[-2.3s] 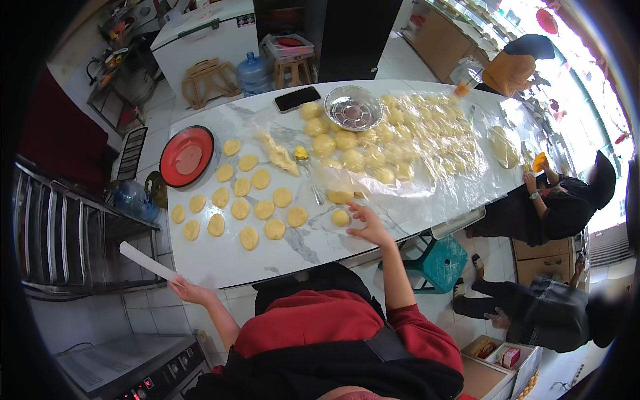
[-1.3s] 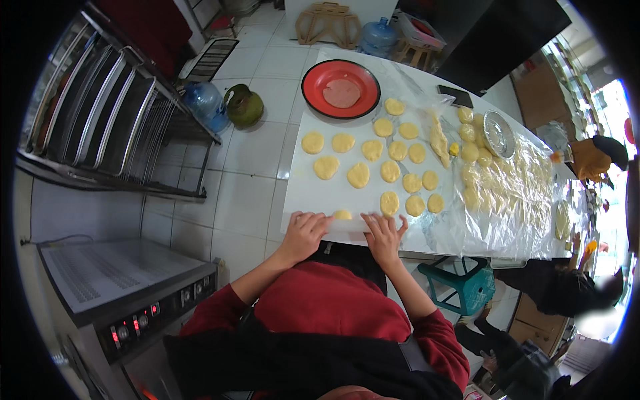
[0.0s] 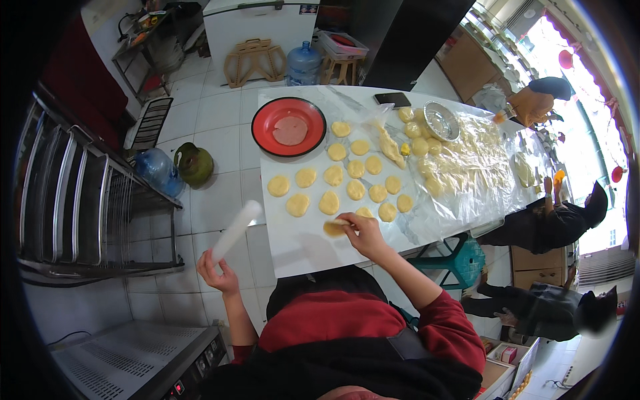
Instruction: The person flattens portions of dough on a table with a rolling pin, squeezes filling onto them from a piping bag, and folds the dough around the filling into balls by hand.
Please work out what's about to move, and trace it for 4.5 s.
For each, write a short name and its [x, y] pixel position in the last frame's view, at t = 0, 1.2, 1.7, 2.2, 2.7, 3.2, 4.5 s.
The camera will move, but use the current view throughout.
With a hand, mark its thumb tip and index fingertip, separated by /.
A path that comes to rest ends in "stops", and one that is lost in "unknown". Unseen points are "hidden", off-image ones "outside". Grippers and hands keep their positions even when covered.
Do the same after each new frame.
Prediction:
white rolling pin: [233, 235] [355, 109] stops
clear piping bag of pale filling: [388, 143] [399, 142] [379, 147] [340, 173] [350, 178] [411, 161] [409, 171]
left hand: [218, 254]/[209, 249] [407, 128]/[403, 125] [378, 133]/[385, 141] [329, 145]/[323, 152] [332, 133]/[331, 145] [399, 186]/[399, 163] [393, 168]/[399, 167]
right hand: [343, 226]/[340, 218] [406, 140]/[399, 137] [378, 163]/[373, 155] [358, 189]/[354, 184] [363, 202]/[356, 207] [424, 146]/[413, 157] [413, 148]/[409, 161]

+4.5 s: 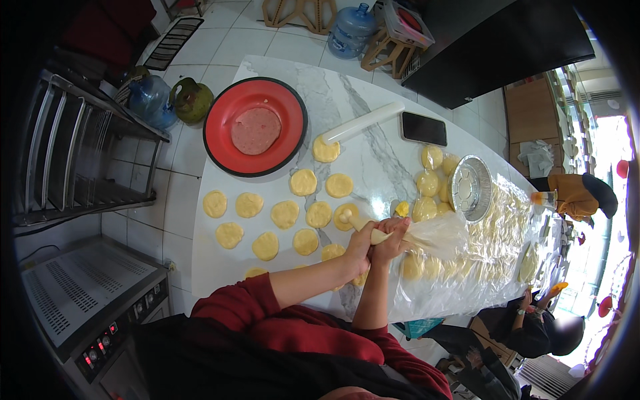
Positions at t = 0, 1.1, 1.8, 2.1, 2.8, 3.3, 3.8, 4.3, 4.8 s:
white rolling pin: [363, 122] [363, 122] [363, 122] [363, 122] [371, 119] [371, 116] [368, 107] [363, 108] [363, 108]
clear piping bag of pale filling: [392, 235] [390, 208] [357, 201] [358, 201] [390, 179] [397, 164] [351, 156] [366, 151] [374, 141]
left hand: [375, 222]/[383, 224] [377, 191]/[382, 196] [339, 185]/[348, 191] [343, 187]/[348, 192] [363, 135]/[351, 129] [353, 140]/[346, 125] [343, 117]/[351, 103] [186, 149]/[188, 141] [165, 238]/[164, 233]
right hand: [409, 220]/[394, 232] [420, 195]/[397, 211] [374, 181]/[360, 205] [376, 180]/[361, 202] [419, 177]/[406, 183] [417, 156]/[406, 152] [356, 140]/[345, 154] [378, 134]/[363, 150] [395, 121]/[379, 138]

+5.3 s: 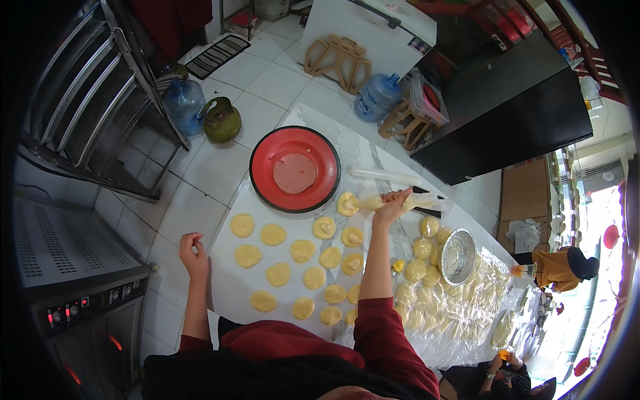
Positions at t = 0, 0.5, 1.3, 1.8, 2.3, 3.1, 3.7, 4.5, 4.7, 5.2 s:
clear piping bag of pale filling: [391, 203] [383, 252] [377, 243] [397, 290] [398, 297] [398, 315] [372, 294] [376, 290] [381, 295] [331, 310]
right hand: [411, 190]/[396, 199] [403, 237]/[390, 241] [382, 231]/[374, 239] [414, 280]/[398, 289] [419, 292]/[401, 296] [413, 307]/[404, 309] [403, 285]/[385, 288] [388, 277]/[372, 289] [392, 283]/[380, 289] [312, 320]/[320, 300]

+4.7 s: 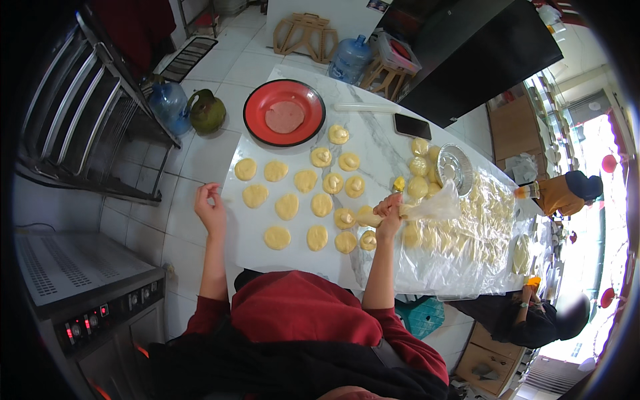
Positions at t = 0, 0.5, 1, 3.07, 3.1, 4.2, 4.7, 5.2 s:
clear piping bag of pale filling: [390, 212] [342, 212] [338, 211] [297, 208] [304, 210] [391, 236] [384, 230] [384, 229]
left hand: [219, 191]/[221, 183] [359, 211]/[358, 190] [344, 201]/[357, 188] [299, 150]/[292, 177] [301, 151]/[294, 178] [262, 182]/[265, 177] [207, 210]/[207, 202] [209, 211]/[212, 206]
right hand: [398, 197]/[388, 207] [326, 231]/[329, 207] [345, 218]/[345, 204] [306, 218]/[299, 239] [304, 218]/[300, 239] [400, 224]/[386, 235] [388, 218]/[377, 232] [400, 218]/[384, 230]

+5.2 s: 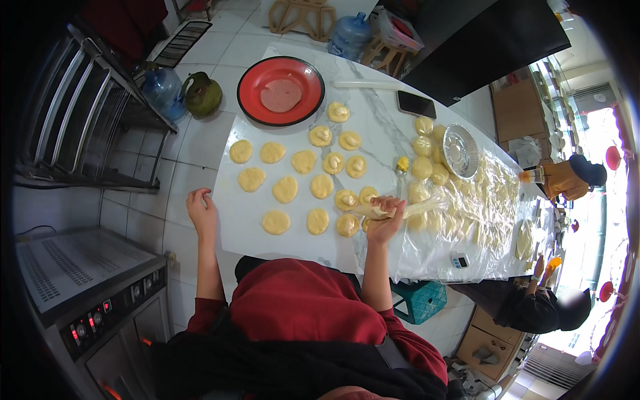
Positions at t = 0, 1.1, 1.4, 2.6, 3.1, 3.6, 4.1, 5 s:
clear piping bag of pale filling: [387, 211] [372, 182] [366, 171] [346, 138] [328, 125] [303, 123] [305, 121] [277, 127]
right hand: [404, 200]/[387, 212] [383, 167]/[369, 188] [372, 153]/[365, 175] [348, 121]/[343, 138] [341, 106]/[330, 97] [293, 113]/[295, 136] [294, 109]/[294, 130] [262, 124]/[268, 144]

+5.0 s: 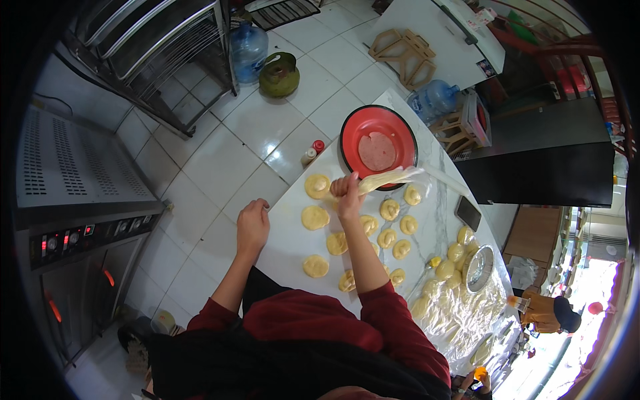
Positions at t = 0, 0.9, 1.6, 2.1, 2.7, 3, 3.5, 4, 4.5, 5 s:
clear piping bag of pale filling: [364, 184] [372, 207] [376, 242] [377, 230] [377, 239] [376, 238] [384, 253] [359, 259] [321, 245] [309, 239]
left hand: [261, 209]/[265, 206] [262, 207]/[266, 204] [263, 201]/[267, 199] [263, 202]/[267, 200] [263, 202]/[267, 201] [263, 202]/[267, 201] [279, 204]/[284, 199] [357, 253]/[363, 250] [327, 226]/[323, 245] [311, 206]/[299, 212]
right hand: [352, 173]/[347, 194] [354, 215]/[356, 216] [374, 226]/[359, 231] [358, 220]/[351, 229] [352, 245]/[359, 243] [351, 243]/[359, 245] [359, 260]/[366, 255] [336, 267]/[328, 268] [322, 262]/[310, 263] [321, 267]/[312, 273]

